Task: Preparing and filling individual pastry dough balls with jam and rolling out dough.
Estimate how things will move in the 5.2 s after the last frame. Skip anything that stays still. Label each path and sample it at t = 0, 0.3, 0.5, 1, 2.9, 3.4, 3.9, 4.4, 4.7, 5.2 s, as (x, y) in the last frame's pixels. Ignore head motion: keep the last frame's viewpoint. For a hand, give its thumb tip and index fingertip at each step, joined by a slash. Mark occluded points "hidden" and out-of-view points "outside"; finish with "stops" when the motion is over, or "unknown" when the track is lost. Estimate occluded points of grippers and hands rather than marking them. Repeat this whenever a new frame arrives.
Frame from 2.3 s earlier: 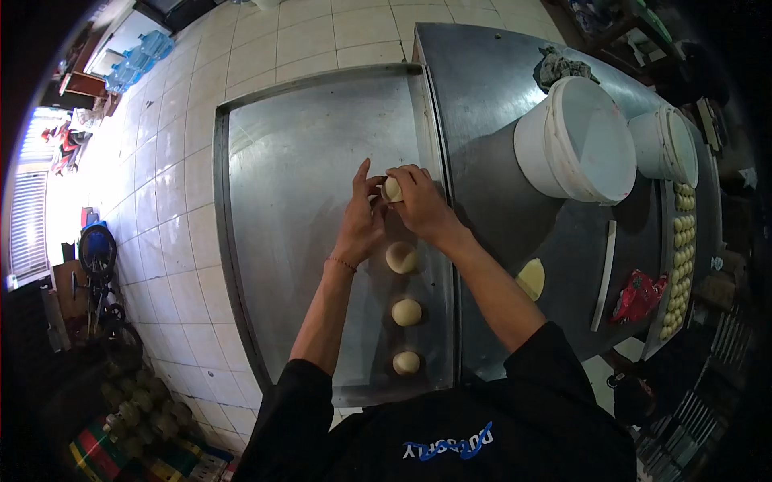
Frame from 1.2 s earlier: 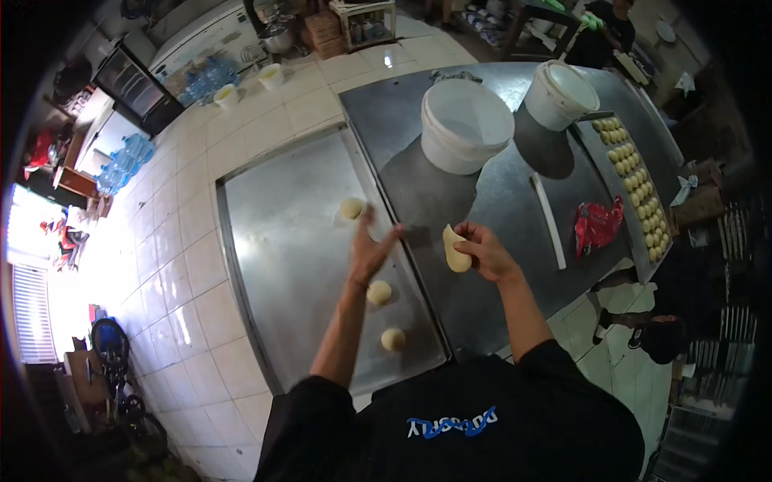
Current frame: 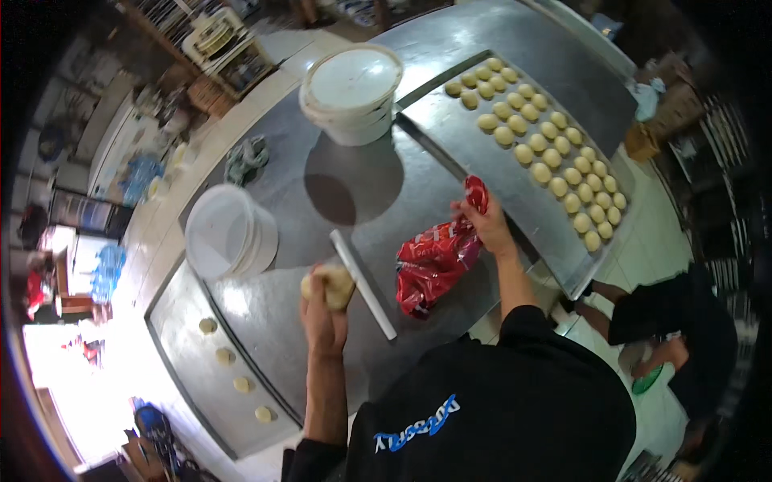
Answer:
dough piece for jam bun: (329, 287) (354, 243) (348, 244) (347, 241) (300, 376) (230, 429) (204, 455) (196, 477) (201, 477) (207, 469)
red jam piping bag: (437, 259) (411, 267) (396, 280) (396, 286) (465, 211) stops
left hand: (311, 277)/(326, 266) (317, 240)/(347, 223) (311, 245)/(339, 224) (312, 244)/(340, 222) (301, 387)/(287, 363) (232, 427)/(216, 411) (206, 450)/(172, 435) (203, 478)/(180, 469) (202, 480)/(190, 460) (195, 468)/(200, 443)
right hand: (463, 202)/(460, 197) (401, 225)/(401, 212) (371, 241)/(376, 230) (365, 232)/(377, 232) (314, 374)/(317, 347) (241, 433)/(223, 420) (221, 461)/(200, 450) (204, 474)/(195, 466) (209, 470)/(193, 466) (207, 460)/(201, 455)

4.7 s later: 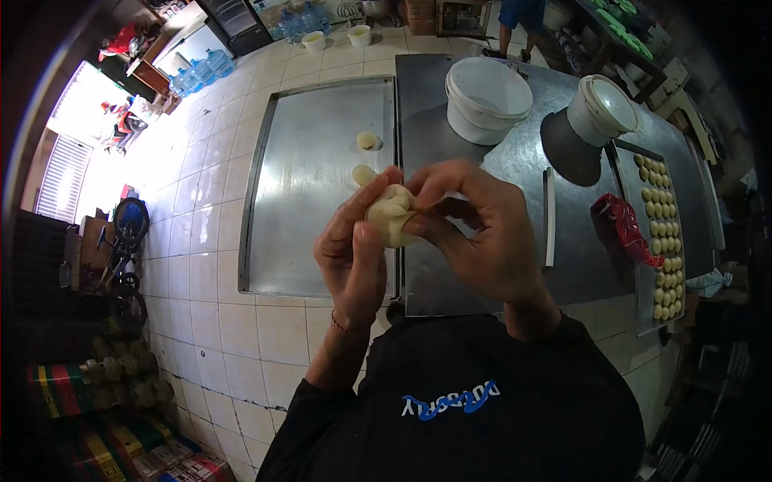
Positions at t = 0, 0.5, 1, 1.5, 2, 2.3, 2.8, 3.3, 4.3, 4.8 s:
dough piece for jam bun: (393, 217) (401, 218) (386, 182) (360, 128) (367, 101) stops
left hand: (375, 227)/(374, 186) (358, 207)/(399, 187) (350, 163)/(398, 158) (365, 123)/(377, 135) (363, 118)/(353, 100) (361, 117)/(352, 95) (320, 177)/(310, 163) (299, 231)/(299, 220) (292, 277)/(294, 265) (311, 281)/(315, 273)
right hand: (417, 219)/(405, 190) (420, 206)/(418, 192) (400, 167)/(399, 162) (374, 135)/(376, 116) (380, 113)/(381, 99) (374, 115)/(373, 95) (362, 116)/(362, 103) (367, 150)/(368, 137) (358, 213)/(365, 193) (348, 272)/(351, 252)

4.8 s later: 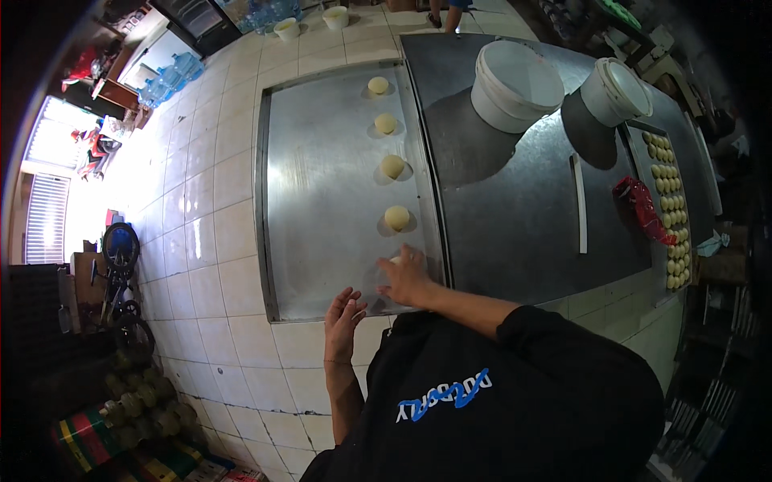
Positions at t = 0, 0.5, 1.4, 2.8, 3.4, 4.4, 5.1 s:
red jam piping bag: (642, 207) (642, 207) (625, 201) (610, 155) stops
white rolling pin: (580, 202) (580, 202) (580, 202) (680, 250) (600, 219) (576, 244) (561, 232)
small dough piece: hidden hidden (659, 204) (648, 207) (530, 246) (518, 246) (518, 246)
small dough piece: hidden hidden (662, 222) (663, 254) (580, 238) (554, 237) (554, 237)
left hand: (350, 299)/(351, 287) (351, 289)/(351, 277) (516, 256)/(509, 249) (653, 213)/(653, 202) (542, 259)/(538, 235) (544, 257)/(537, 243) (525, 214)/(509, 194)
right hand: (383, 280)/(383, 258) (426, 252)/(434, 230) (635, 208)/(629, 216) (662, 251)/(661, 249) (597, 240)/(588, 234) (588, 250)/(582, 231) (568, 219)/(574, 192)

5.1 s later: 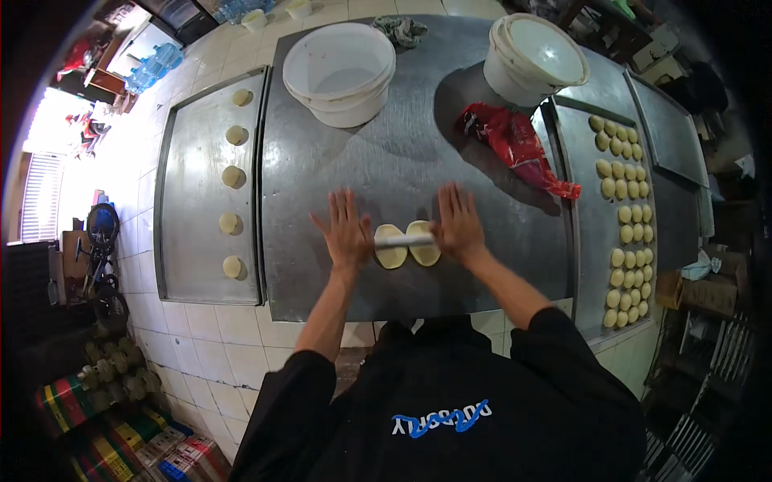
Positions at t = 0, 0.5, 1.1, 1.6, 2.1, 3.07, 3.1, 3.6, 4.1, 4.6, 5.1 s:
white rolling pin: (404, 241) (405, 187) (385, 225) (630, 257) (622, 250) (444, 207) (440, 205) (421, 220) (421, 218) (420, 262) (395, 130)
small dough piece: (390, 246) (396, 240) (346, 178) stops
small dough piece: (422, 243) (423, 236) (435, 147) stops
small dough piece: hidden hidden hidden hidden (586, 157) (399, 249) (404, 248) (396, 250) (396, 250) (396, 250) (337, 214)
small dough piece: hidden hidden hidden hidden hidden (440, 251) (438, 249) (442, 243) (442, 243) (442, 243) (433, 196)
left hand: (368, 218)/(350, 194) (379, 235)/(362, 228) (356, 234)/(344, 210) (564, 151)/(560, 138) (577, 164)/(582, 160) (404, 252)/(393, 240) (408, 250)/(399, 238) (385, 228)/(378, 216) (380, 183)/(358, 158) (367, 275)/(350, 260) (342, 235)/(333, 221)
right hand: (430, 225)/(445, 191) (425, 231)/(433, 216) (426, 256)/(427, 244) (605, 274)/(603, 271) (596, 267)/(593, 264) (440, 253)/(450, 248) (435, 250)/(445, 246) (455, 241)/(455, 223) (451, 171)/(471, 142) (466, 272)/(466, 256) (431, 192)/(433, 181)

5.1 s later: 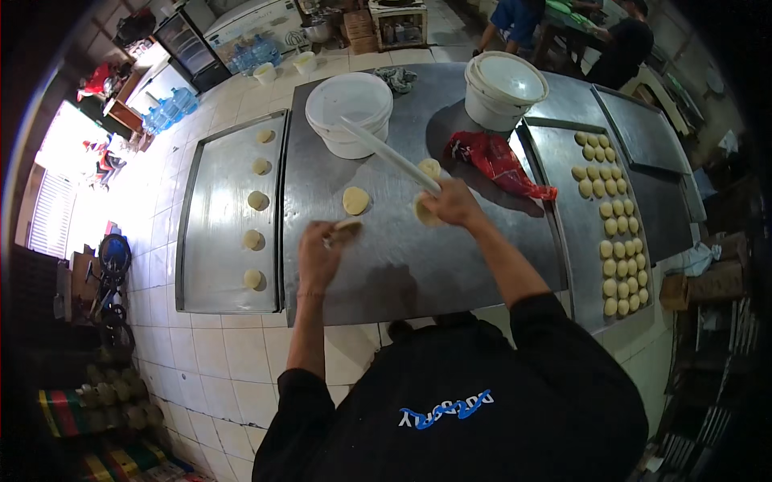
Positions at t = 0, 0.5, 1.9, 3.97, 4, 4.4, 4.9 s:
white rolling pin: (390, 154) (466, 267) (461, 219) (379, 240) (374, 263) (550, 251) (611, 279)
small dough piece: (346, 228) (316, 239) stops
small dough piece: (426, 211) (379, 180) stops
small dough piece: hidden hidden (424, 259) (340, 238) stops
small dough piece: hidden hidden (445, 260) (406, 203) stops
small dough piece: hidden hidden hidden hidden hidden (609, 281) (605, 301)
left hand: (351, 242)/(343, 232) (355, 312)/(340, 300) (425, 263)/(417, 250) (362, 265)/(352, 246) (361, 275)/(350, 253) (410, 272)/(401, 260) (597, 308)/(600, 294)
right hand: (422, 203)/(424, 196) (485, 301)/(481, 294) (445, 257)/(446, 256) (423, 253)/(423, 246) (420, 278)/(418, 269) (560, 291)/(560, 287) (598, 303)/(598, 306)

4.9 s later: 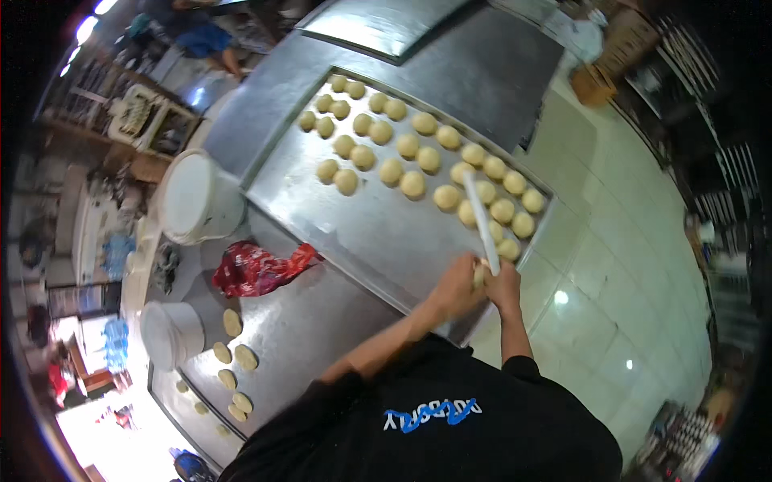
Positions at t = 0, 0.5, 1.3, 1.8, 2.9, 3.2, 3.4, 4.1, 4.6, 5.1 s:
white rolling pin: (481, 223) (282, 350) (300, 357) (286, 336) (353, 209) (342, 145) (394, 194) (304, 311) (271, 376) (294, 371)
small dough piece: (478, 275) (245, 383) stops
small dough piece: (490, 268) (306, 360) (258, 329) stops
small dough piece: (327, 171) (327, 171) (327, 171) (327, 171) (327, 171) (327, 171) (322, 172) (301, 384) stops
small dough piece: (346, 182) (346, 182) (346, 182) (346, 182) (346, 182) (333, 197) (375, 245) (326, 352) (300, 383) (304, 365)
left hand: (474, 288)/(469, 267) (281, 375)/(246, 367) (285, 368)/(264, 367) (294, 390)/(285, 391) (317, 405)/(305, 397) (273, 235)/(271, 225) (339, 170)/(320, 161) (310, 383)/(295, 378) (258, 396)/(239, 395) (270, 372)/(246, 370)
right hand: (480, 268)/(488, 264) (312, 348)/(311, 334) (291, 336)/(269, 317) (319, 327)/(305, 312) (370, 248)/(379, 241) (336, 198)/(344, 189) (376, 252)/(383, 243) (328, 348)/(333, 332) (299, 378)/(293, 364) (278, 330)/(269, 301)

